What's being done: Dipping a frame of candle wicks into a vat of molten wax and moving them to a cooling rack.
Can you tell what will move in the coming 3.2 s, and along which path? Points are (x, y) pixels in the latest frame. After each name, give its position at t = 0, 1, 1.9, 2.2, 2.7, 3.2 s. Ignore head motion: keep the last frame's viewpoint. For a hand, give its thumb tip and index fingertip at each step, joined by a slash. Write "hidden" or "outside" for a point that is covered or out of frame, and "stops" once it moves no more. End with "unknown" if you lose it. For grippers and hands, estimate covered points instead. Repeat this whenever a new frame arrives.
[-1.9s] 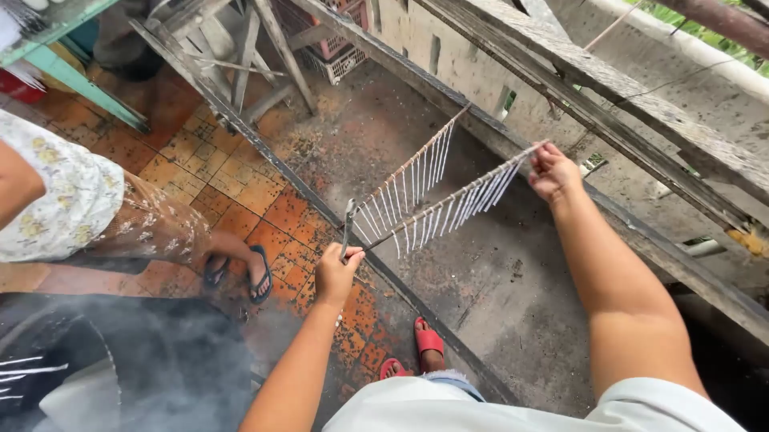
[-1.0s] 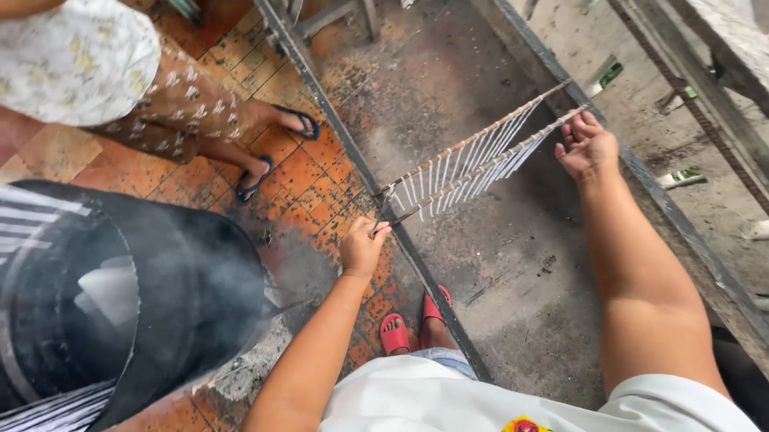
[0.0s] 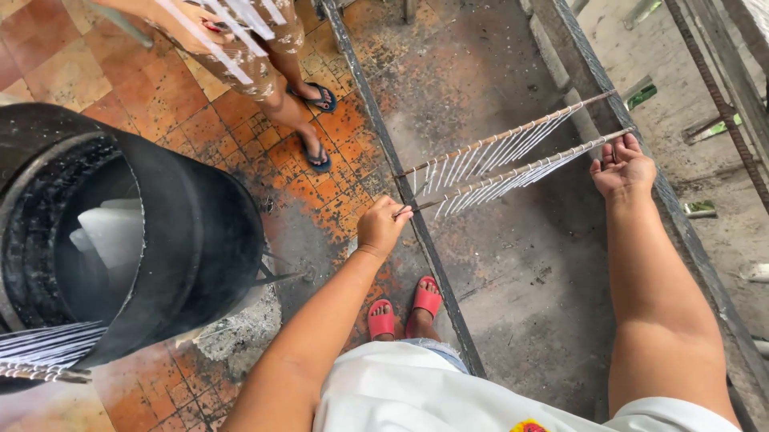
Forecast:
metal tongs: (401, 210) (205, 325) outside outside (3, 314) (11, 314)
wooden rod with white wicks: (523, 170) (437, 245) hidden hidden hidden hidden
wooden rod with white wicks: (36, 368) (36, 368) (36, 368) (36, 368) (9, 343) (17, 336)
left hand: (411, 211)/(409, 209) (214, 343)/(222, 340) outside outside outside outside
right hand: (617, 148)/(627, 130) (304, 303)/(300, 294) outside outside outside outside

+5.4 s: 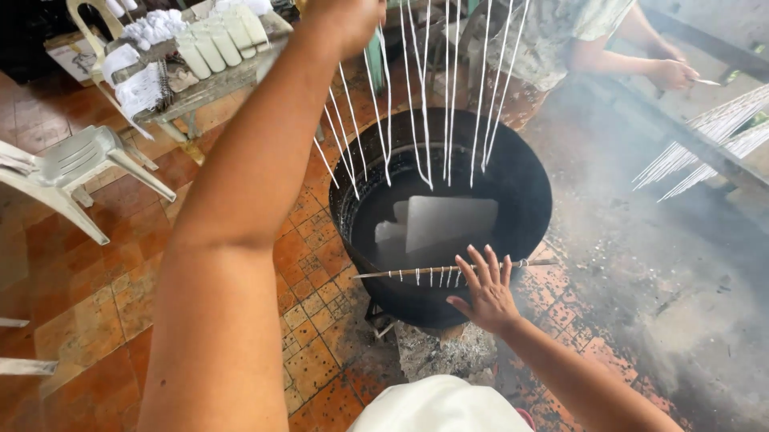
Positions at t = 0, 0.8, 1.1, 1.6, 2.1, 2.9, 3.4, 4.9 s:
metal tongs: hidden hidden hidden outside outside outside outside (370, 421)
wooden rod with white wicks: hidden (499, 125) (517, 196) (472, 214) (399, 380) (356, 411) (348, 406) (365, 364)
right hand: (451, 295)/(461, 252) (683, 70)/(696, 63) (728, 159)/(731, 150) (749, 291)/(768, 299) outside outside outside outside

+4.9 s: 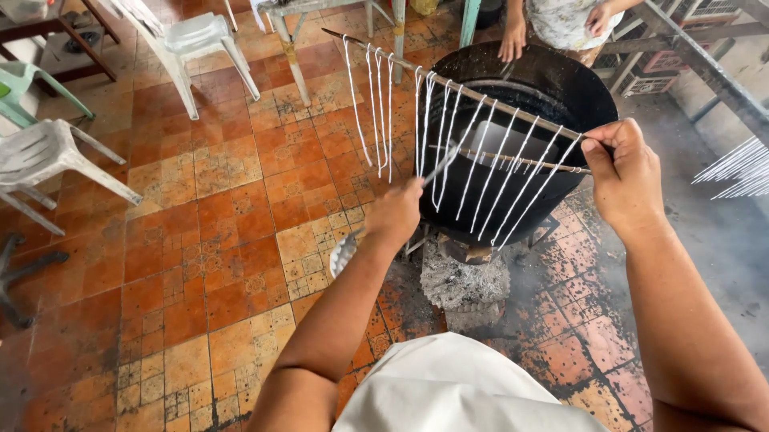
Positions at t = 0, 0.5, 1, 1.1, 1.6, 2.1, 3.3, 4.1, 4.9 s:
metal tongs: (440, 166) (417, 235) (434, 98) (439, 93) (449, 100) (438, 91) (442, 185) (469, 182) (430, 174)
wooden rod with white wicks: (463, 94) (486, 54) (496, 93) (499, 94) (498, 99) (499, 99) (522, 66) (531, 72) (520, 82)
left hand: (420, 190)/(421, 192) (398, 245)/(404, 245) (407, 133)/(412, 119) (411, 131)/(416, 118) (423, 134)/(426, 121) (413, 131)/(418, 116) (423, 202)/(426, 203) (445, 203)/(450, 197) (410, 202)/(412, 191)
right hand: (593, 142)/(595, 142) (633, 113)/(636, 113) (639, 146)/(641, 144) (641, 151)/(642, 149) (641, 155)/(642, 154) (643, 156)/(644, 154) (685, 129)/(689, 128) (692, 132)/(696, 131) (686, 141)/(690, 140)

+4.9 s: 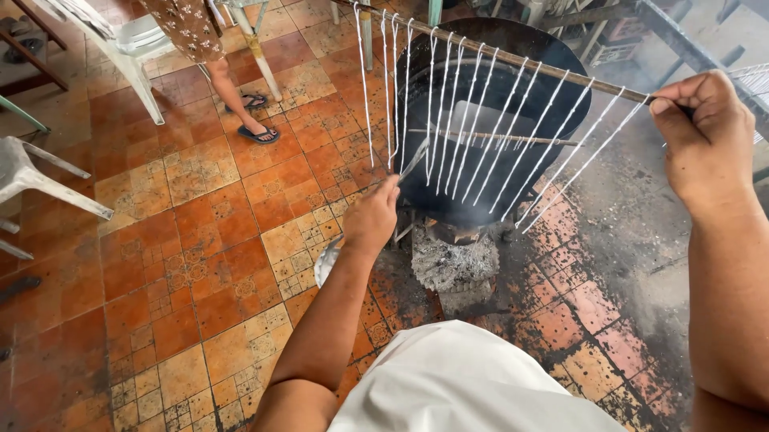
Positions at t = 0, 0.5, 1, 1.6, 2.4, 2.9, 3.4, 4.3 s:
metal tongs: (413, 160) (411, 214) (451, 122) (456, 116) (436, 97) (376, 95) (372, 89) (380, 49)
wooden rod with white wicks: (495, 56) (499, 56) (476, 102) (469, 109) (468, 103) (472, 103) (479, 105) (495, 108)
left hand: (396, 189)/(397, 178) (395, 226)/(400, 222) (418, 171)/(422, 152) (426, 161)/(433, 139) (403, 152)/(412, 124) (357, 133)/(359, 117) (353, 128)/(355, 115) (396, 88)/(390, 98)
right hand: (661, 102)/(666, 101) (660, 108)/(665, 104) (620, 145)/(621, 144) (606, 150)/(606, 148) (604, 143)/(605, 143) (616, 144)/(617, 142) (624, 146)/(624, 144) (641, 147)/(644, 146)

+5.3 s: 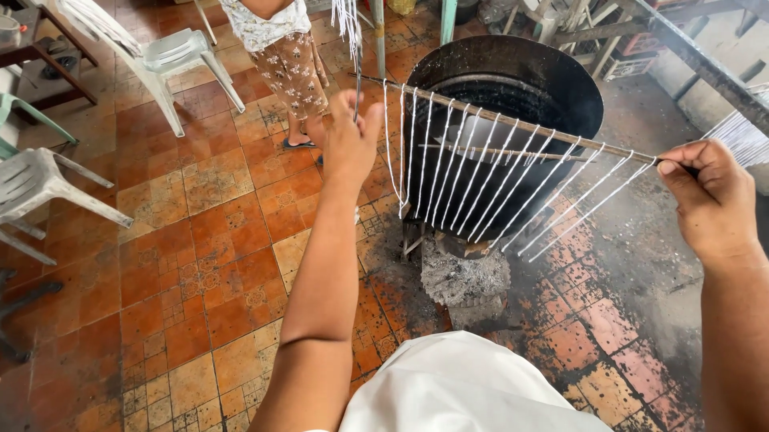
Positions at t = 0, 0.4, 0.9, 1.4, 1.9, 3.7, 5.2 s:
metal tongs: (358, 82) (420, 134) (443, 215) (471, 193) outside outside outside
wooden rod with white wicks: (511, 122) (540, 120) (598, 118) (703, 167) outside outside outside
left hand: (381, 111)/(362, 101) (404, 166)/(403, 172) (426, 228)/(424, 236) (457, 216)/(459, 228) outside/(763, 132) outside outside
right hand: (664, 163)/(668, 162) (704, 164)/(707, 162) outside outside outside outside outside

